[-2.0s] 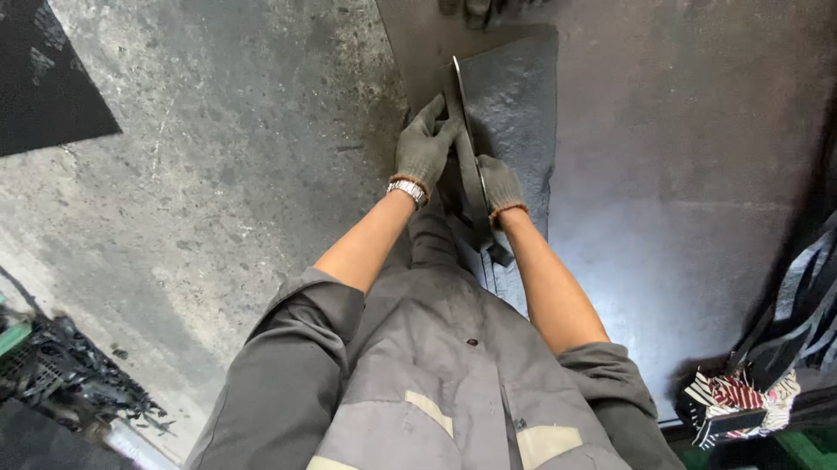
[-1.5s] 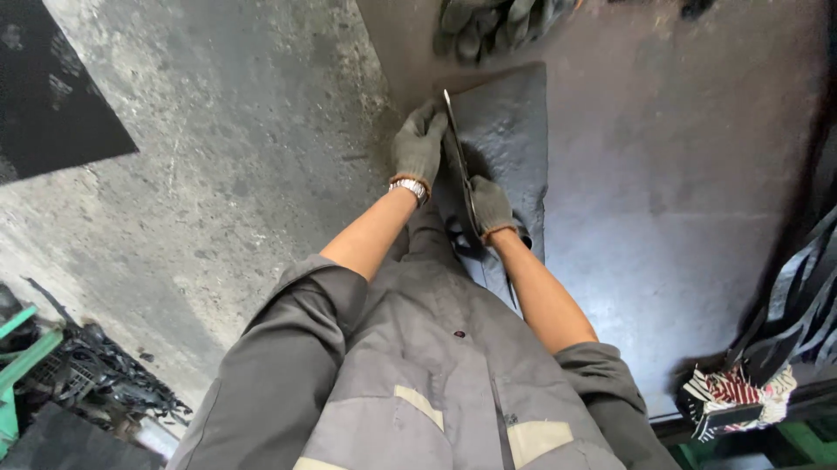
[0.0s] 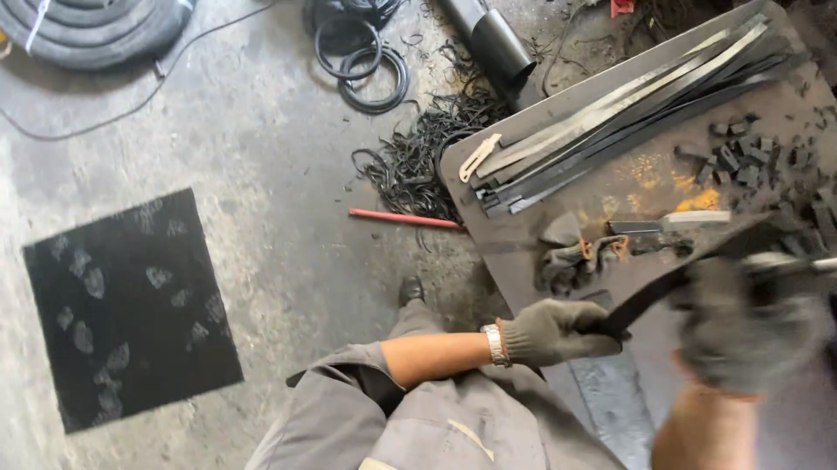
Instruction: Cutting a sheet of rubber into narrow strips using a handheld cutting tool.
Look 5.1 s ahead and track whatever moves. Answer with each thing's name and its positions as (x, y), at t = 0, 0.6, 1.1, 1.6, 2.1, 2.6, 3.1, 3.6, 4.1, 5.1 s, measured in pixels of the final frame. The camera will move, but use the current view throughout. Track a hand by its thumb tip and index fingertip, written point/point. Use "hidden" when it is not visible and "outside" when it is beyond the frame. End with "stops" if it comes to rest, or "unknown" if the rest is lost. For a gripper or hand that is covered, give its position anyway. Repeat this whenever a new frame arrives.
large metal scissors: (778, 266) outside outside (700, 246) (595, 278) (539, 292) (581, 392) outside outside outside
narrow black rubber strip: (674, 281) (700, 226) (689, 178) (642, 178) (658, 147) (665, 159) (665, 159) (665, 159) hidden hidden
left hand: (605, 344)/(615, 332) (479, 276)/(492, 266) (424, 271)/(417, 278) (497, 274)/(490, 276) (485, 254)/(476, 257) (483, 275)/(484, 282) (431, 384)/(435, 383) (460, 457)/(463, 452) outside (495, 428)/(486, 425)

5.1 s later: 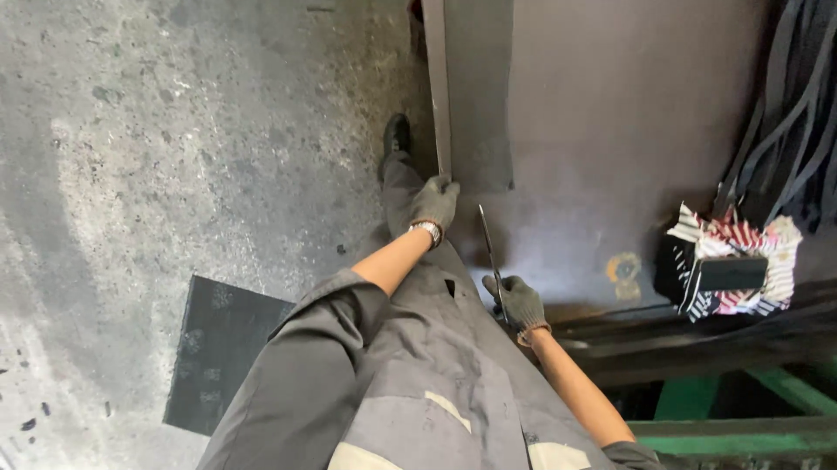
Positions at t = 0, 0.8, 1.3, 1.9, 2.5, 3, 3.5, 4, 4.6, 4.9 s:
large metal scissors: (494, 265) (488, 236) (481, 190) (481, 177) (482, 169) (483, 163) (482, 160) (476, 168) (479, 166) (478, 138)
long black rubber sheet: (477, 78) (467, 61) (475, 50) (476, 49) (474, 50) (482, 46) (481, 46) (477, 48) (477, 38) (487, 34)
left hand: (457, 185)/(445, 178) (459, 164)/(451, 163) (465, 129)/(447, 106) (464, 125)/(449, 104) (462, 119)/(447, 101) (468, 116)/(451, 93) (469, 118)/(451, 94) (462, 120)/(447, 97) (464, 114)/(448, 91) (472, 115)/(455, 91)
right hand: (485, 279)/(500, 291) (479, 245)/(489, 265) (474, 204)/(489, 215) (474, 188)/(484, 208) (476, 178)/(484, 200) (475, 172)/(483, 197) (471, 168)/(480, 195) (468, 184)/(481, 195) (467, 179)/(481, 196) (466, 156)/(472, 168)

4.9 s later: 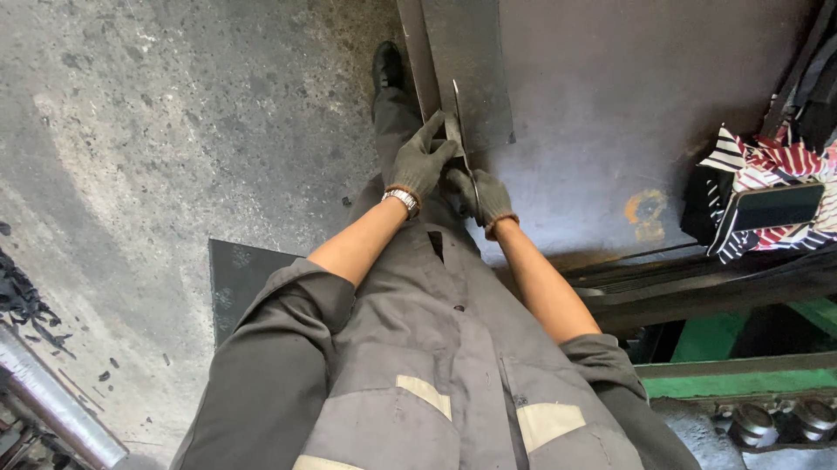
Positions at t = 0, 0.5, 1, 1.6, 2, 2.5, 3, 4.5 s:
large metal scissors: (466, 157) (463, 154) (458, 157) (457, 160) (455, 133) (454, 140) (454, 141) (455, 130)
long black rubber sheet: (468, 60) (466, 58) (456, 55) (454, 50) (458, 46) (459, 42) stops
left hand: (454, 144)/(438, 114) (456, 142)/(436, 114) (440, 100)/(424, 77) (440, 113)/(426, 89) (444, 120)/(430, 94) (437, 78)/(416, 56) (437, 77)/(419, 59) (434, 63)/(415, 32)
right hand: (452, 178)/(460, 185) (451, 174)/(457, 179) (448, 175)/(461, 184) (446, 179)/(462, 189) (450, 168)/(460, 166) (446, 160)/(455, 165) (449, 159)/(457, 167) (453, 151)/(461, 159)

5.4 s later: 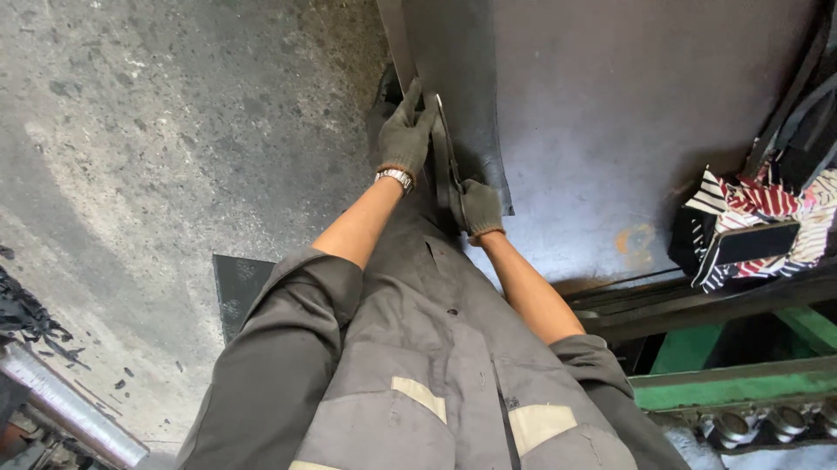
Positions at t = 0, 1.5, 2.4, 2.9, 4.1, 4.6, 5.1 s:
large metal scissors: (452, 163) (459, 167) (455, 149) (460, 147) (454, 129) (456, 131) (456, 112)
long black rubber sheet: (459, 81) (465, 91) (465, 79) (474, 74) (473, 61) (478, 67) (480, 73)
left hand: (436, 103)/(416, 84) (439, 127)/(415, 92) (434, 102)/(413, 73) (443, 97)/(423, 71) (437, 64)/(415, 34) (441, 59)/(419, 37) (446, 77)/(427, 46)
right hand: (452, 186)/(460, 194) (460, 185)/(470, 189) (450, 164)/(462, 174) (455, 165)/(464, 172) (450, 153)/(458, 157) (453, 151)/(460, 158) (450, 138)/(461, 145)

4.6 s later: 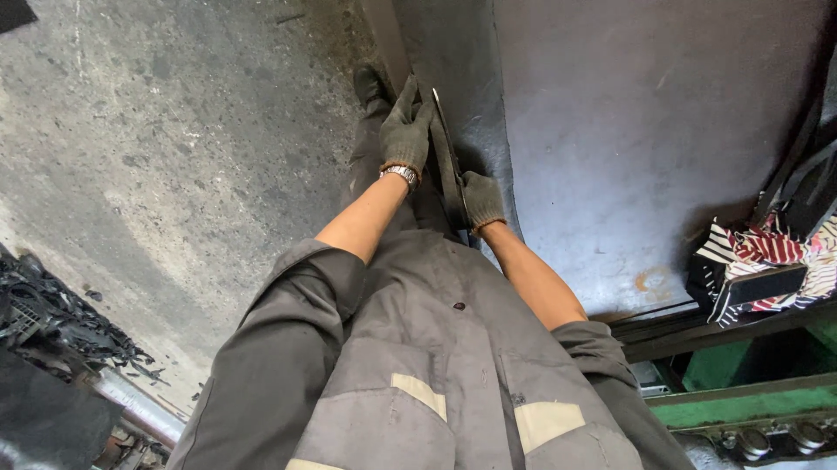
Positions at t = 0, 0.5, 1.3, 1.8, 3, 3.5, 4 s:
large metal scissors: (454, 159) (452, 142) (462, 178) (461, 181) (457, 158) stops
long black rubber sheet: (467, 102) (470, 107) (478, 128) (478, 134) (481, 123) stops
left hand: (431, 98)/(411, 79) (437, 113)/(419, 86) (450, 163)/(426, 135) (438, 137)/(416, 104) (446, 152)/(425, 116) (435, 109)/(411, 80) (436, 112)/(414, 82)
right hand: (452, 178)/(460, 184) (447, 168)/(460, 173) (456, 195)/(467, 205) (457, 203)/(468, 208) (445, 183)/(448, 178) (454, 179)/(462, 184) (449, 177)/(463, 188)

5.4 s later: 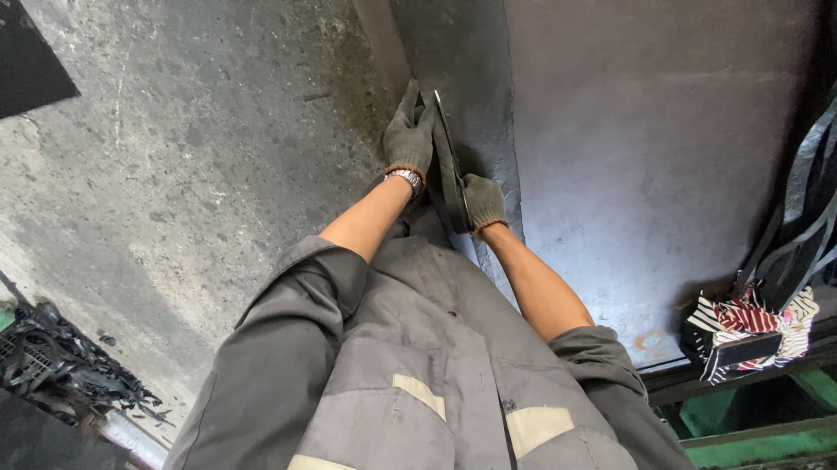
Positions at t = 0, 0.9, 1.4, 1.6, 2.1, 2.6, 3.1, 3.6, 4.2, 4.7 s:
large metal scissors: (455, 162) (454, 139) (457, 150) (455, 153) (456, 154) (451, 130) (448, 121) (444, 121) (445, 122) (450, 126)
long black rubber sheet: (480, 137) (481, 129) (485, 132) (484, 132) (488, 134) (486, 125) (486, 118) (485, 117) (487, 122) (491, 125)
left hand: (433, 103)/(413, 84) (439, 128)/(425, 100) (430, 99)/(412, 74) (429, 104)/(410, 78) (432, 106)/(414, 76) (433, 109)/(414, 81) (431, 116)/(413, 83) (413, 74)/(388, 46) (421, 69)/(398, 38) (427, 66)/(406, 40)
right hand: (450, 180)/(462, 187) (443, 161)/(459, 167) (451, 174)/(463, 177) (450, 175)/(462, 180) (449, 175)/(462, 181) (452, 155)/(462, 160) (447, 146)/(456, 150) stops

